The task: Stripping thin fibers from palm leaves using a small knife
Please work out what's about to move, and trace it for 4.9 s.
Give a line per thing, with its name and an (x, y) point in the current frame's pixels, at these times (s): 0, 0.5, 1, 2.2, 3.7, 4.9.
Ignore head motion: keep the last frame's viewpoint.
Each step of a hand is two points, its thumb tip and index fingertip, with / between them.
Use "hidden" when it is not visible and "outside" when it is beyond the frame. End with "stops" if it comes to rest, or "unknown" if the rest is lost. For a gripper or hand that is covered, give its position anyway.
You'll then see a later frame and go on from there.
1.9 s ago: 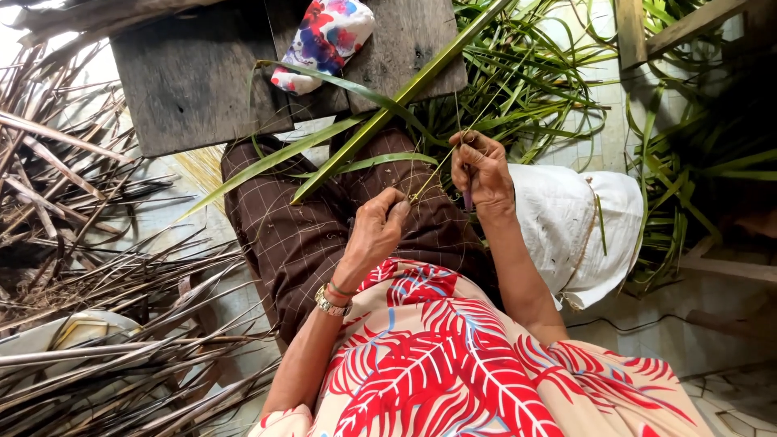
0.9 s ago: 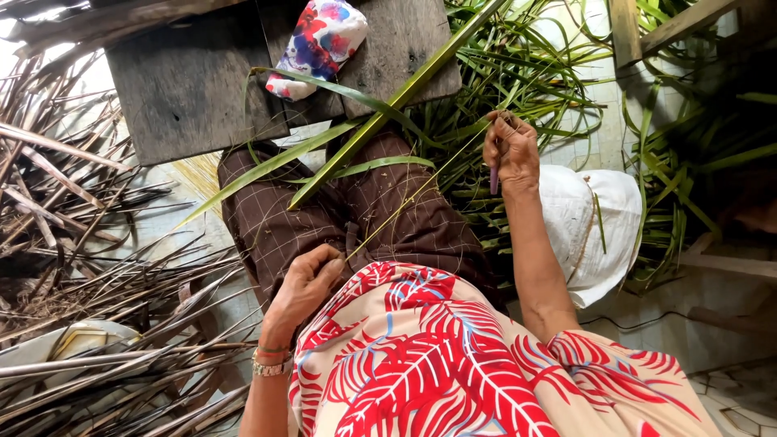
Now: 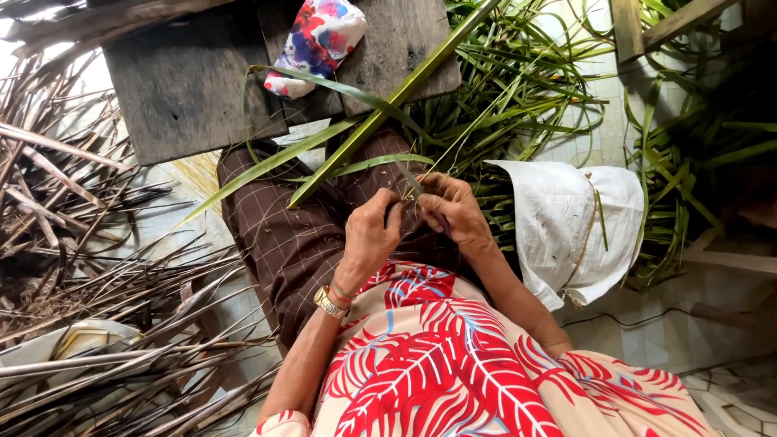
small knife with purple handle: (421, 194) (472, 172) (460, 173) (464, 175) (436, 174) (477, 159)
thin palm leaf midrib: (443, 155) (431, 172) (425, 176) (420, 192) (425, 186) (389, 217)
left hand: (400, 206)/(401, 205) (377, 225)/(376, 223) (380, 220)/(384, 213) (397, 222)/(400, 220) (421, 195)/(421, 194) (377, 233)/(377, 233)
right hand: (421, 195)/(420, 181) (472, 149)/(467, 139) (459, 158)/(454, 146) (462, 157)/(457, 149) (440, 184)/(438, 173) (476, 138)/(470, 132)

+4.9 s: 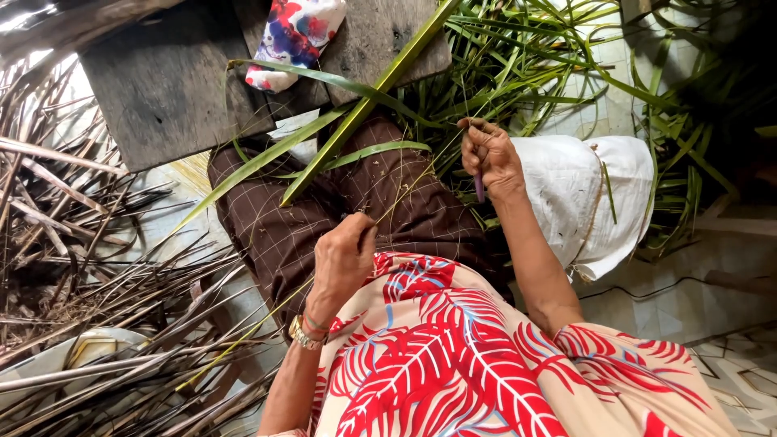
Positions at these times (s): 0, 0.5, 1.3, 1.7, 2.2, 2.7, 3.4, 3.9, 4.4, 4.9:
small knife with purple handle: (474, 148) (497, 126) (560, 115) (523, 109) (440, 159) (482, 158) (484, 150) (497, 136) (500, 130) (498, 124)
thin palm leaf midrib: (386, 214) (358, 226) (364, 197) (405, 172) (433, 172) (433, 194) (422, 206) (410, 214) (404, 216) (399, 219)
left hand: (374, 231)/(374, 231) (338, 252)/(340, 251) (364, 205)/(366, 202) (401, 182)/(404, 181) (429, 181)/(434, 181) (425, 206)/(429, 212) (410, 224)/(415, 228) (390, 241)/(395, 245) (376, 250)/(382, 255) (374, 255)/(379, 259)
right hand: (470, 127)/(464, 121) (497, 96)/(492, 94) (529, 115)/(545, 106) (516, 121)/(516, 108) (443, 174)/(438, 163) (482, 144)/(476, 133) (486, 129)/(478, 119) (502, 110)/(494, 102) (501, 102)/(494, 94) (499, 94)/(491, 89)

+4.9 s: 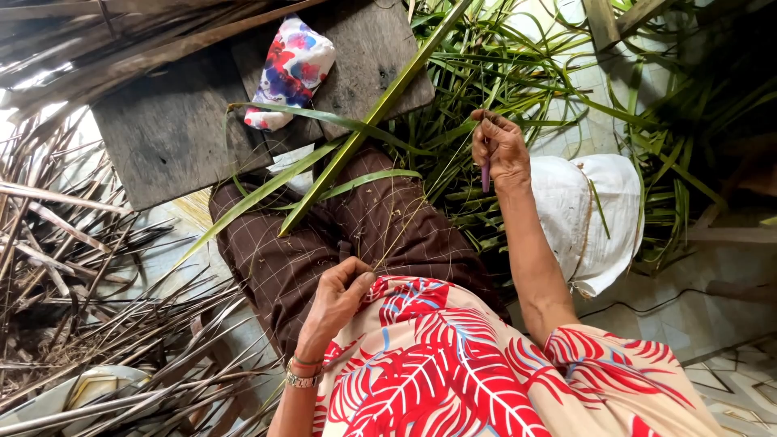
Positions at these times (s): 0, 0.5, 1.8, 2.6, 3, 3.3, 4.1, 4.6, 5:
small knife with purple handle: (486, 144) (499, 132) (443, 167) (438, 181) (448, 173) (455, 170) (477, 168) (506, 128) (433, 190)
thin palm leaf midrib: (395, 240) (393, 254) (378, 165) (423, 189) (423, 195) (422, 196) (426, 208) (416, 199) (424, 189)
left hand: (372, 277)/(377, 281) (364, 286)/(369, 289) (302, 196)/(307, 180) (418, 200)/(421, 197) (418, 208)/(419, 208) (417, 210)/(419, 210) (416, 217)/(424, 220) (412, 206)/(415, 207) (419, 196)/(419, 193)
right hand: (485, 117)/(477, 112) (505, 96)/(498, 93) (448, 145)/(430, 137) (438, 187)/(436, 172) (446, 177)/(442, 167) (449, 171)/(444, 161) (465, 145)/(461, 139) (502, 118)/(503, 115) (430, 192)/(427, 179)

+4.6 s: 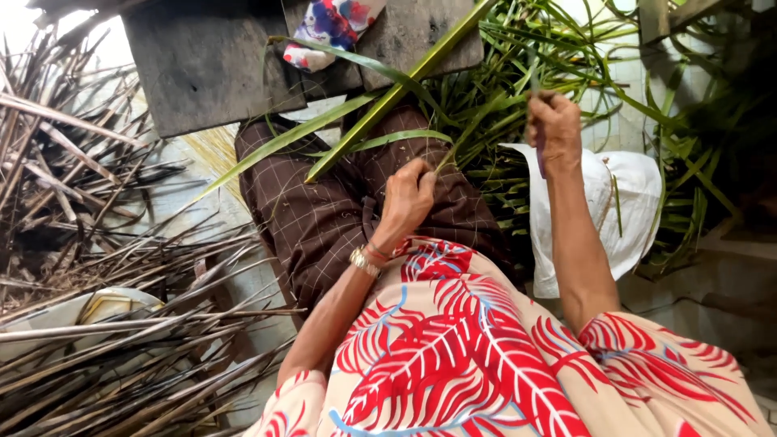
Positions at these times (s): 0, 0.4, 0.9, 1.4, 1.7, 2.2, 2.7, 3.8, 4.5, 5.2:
small knife with purple handle: (534, 109) (453, 163) (473, 143) (501, 125) (508, 126) (468, 157) (523, 138) (544, 124) (478, 138) (585, 99)
left hand: (432, 176)/(435, 177) (441, 166)/(440, 164) (441, 170)/(440, 171) (443, 178)/(443, 178) (429, 166)/(432, 169) (438, 172)/(446, 176) (433, 177)/(438, 181) (428, 170)/(432, 170) (438, 169)/(442, 167) (297, 150)/(291, 147)
right hand: (531, 98)/(532, 95) (450, 165)/(447, 151) (470, 141)/(464, 133) (506, 99)/(501, 100) (503, 120)/(500, 113) (464, 154)/(466, 146) (518, 107)/(514, 104) (538, 96)/(533, 94) (474, 135)/(467, 125) (590, 62)/(583, 69)

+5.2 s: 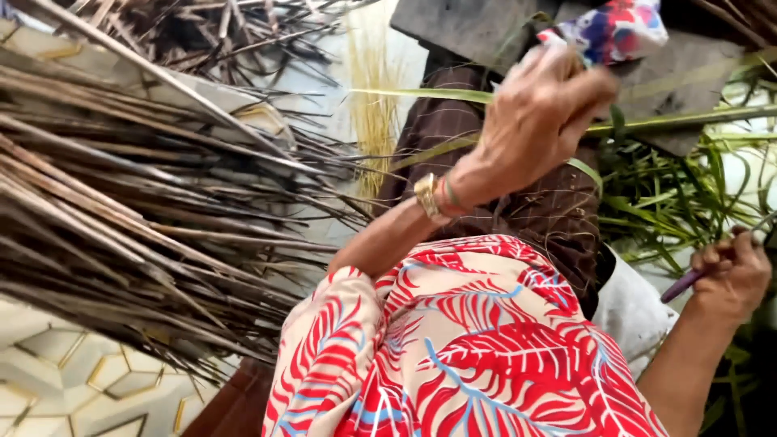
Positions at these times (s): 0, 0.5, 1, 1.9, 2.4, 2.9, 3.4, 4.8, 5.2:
small knife with purple handle: (722, 257) (667, 250) (658, 259) (631, 259) (612, 244) (586, 211) (573, 212) (667, 219) (728, 270)
long green palm leaf: (680, 121) (680, 121) (680, 121) (680, 121) (686, 107) (709, 113) (711, 136) (708, 168) (673, 192)
right hand: (753, 233)/(743, 234) (691, 218)/(681, 217) (677, 232)/(669, 231) (645, 241)/(637, 239) (621, 222)/(616, 221) (580, 214)/(584, 209) (569, 218)/(572, 213) (661, 185)/(667, 190) (747, 219)/(749, 221)

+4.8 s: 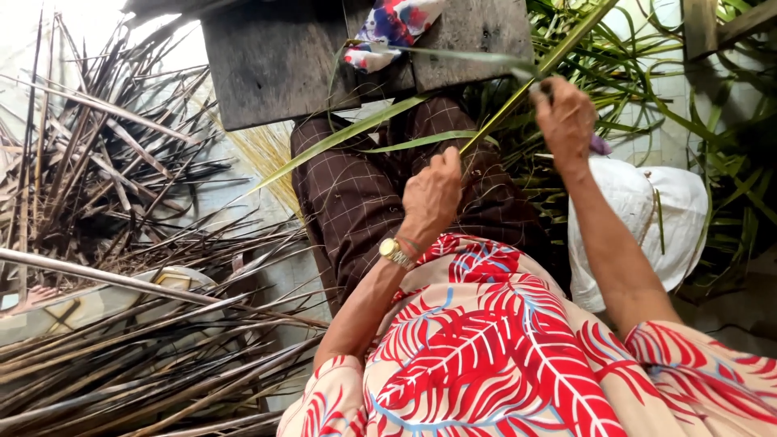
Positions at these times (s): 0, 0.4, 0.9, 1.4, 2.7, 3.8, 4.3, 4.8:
small knife with purple handle: (565, 112) (652, 111) (642, 152) (545, 143) hidden hidden (526, 181) (556, 150)
long green palm leaf: (549, 63) (533, 105) (447, 65) (575, 84) (542, 84) (591, 20) (597, 70) (564, 118)
left hand: (451, 166)/(447, 166) (377, 204)/(364, 220) (359, 184)/(360, 176) (513, 158)/(513, 158) (483, 157)/(487, 160) (482, 164)/(484, 167) (481, 195)/(480, 203) (449, 216)/(448, 224)
right hand: (537, 88)/(546, 88) (634, 59)/(639, 59) (646, 102)/(641, 112) (529, 135)/(519, 136) (495, 177)/(494, 155) (492, 173)/(493, 157) (532, 143)/(525, 132) (566, 113)/(561, 109)

